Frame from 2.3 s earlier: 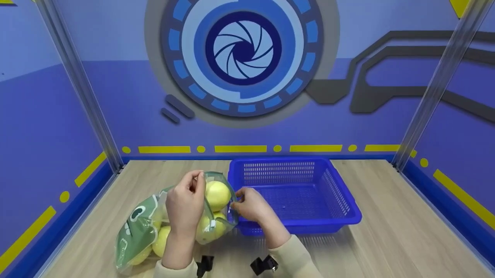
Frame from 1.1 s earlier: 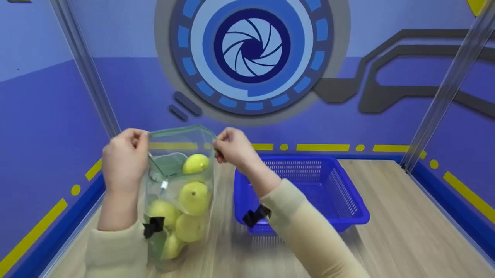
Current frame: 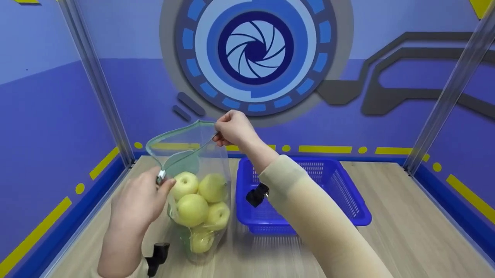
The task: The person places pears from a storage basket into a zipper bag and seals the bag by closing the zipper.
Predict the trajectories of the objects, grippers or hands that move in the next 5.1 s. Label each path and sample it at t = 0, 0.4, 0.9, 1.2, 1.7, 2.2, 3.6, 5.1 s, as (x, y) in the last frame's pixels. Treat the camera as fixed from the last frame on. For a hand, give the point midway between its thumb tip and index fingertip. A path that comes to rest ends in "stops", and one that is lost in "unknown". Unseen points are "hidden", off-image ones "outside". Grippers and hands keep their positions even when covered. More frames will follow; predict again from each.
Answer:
clear green zipper bag of pears: (193, 195) (188, 194) (183, 191) (181, 191) (181, 192) (182, 193) (182, 200) (185, 199)
left hand: (174, 184) (156, 163) (141, 155) (137, 155) (133, 159) (132, 156) (143, 158) (140, 158)
right hand: (220, 128) (215, 131) (238, 140) (240, 134) (232, 145) (236, 148) (142, 156) (181, 153)

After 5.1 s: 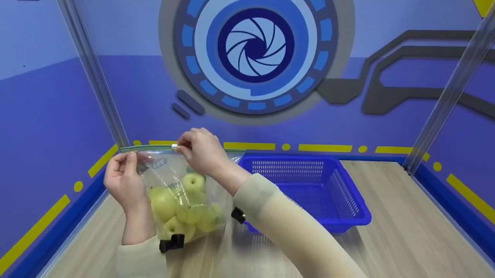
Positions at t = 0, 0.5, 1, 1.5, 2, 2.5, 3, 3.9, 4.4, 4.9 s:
clear green zipper bag of pears: (184, 196) (183, 195) (183, 194) (182, 193) (182, 193) (181, 193) (182, 193) (157, 202) (190, 199) hidden
left hand: (138, 155) (137, 155) (135, 155) (133, 156) (132, 157) (131, 157) (132, 159) (205, 163) (180, 171) unknown
right hand: (180, 151) (194, 151) (206, 150) (220, 149) (233, 148) (235, 147) (199, 231) (183, 221) (202, 202) unknown

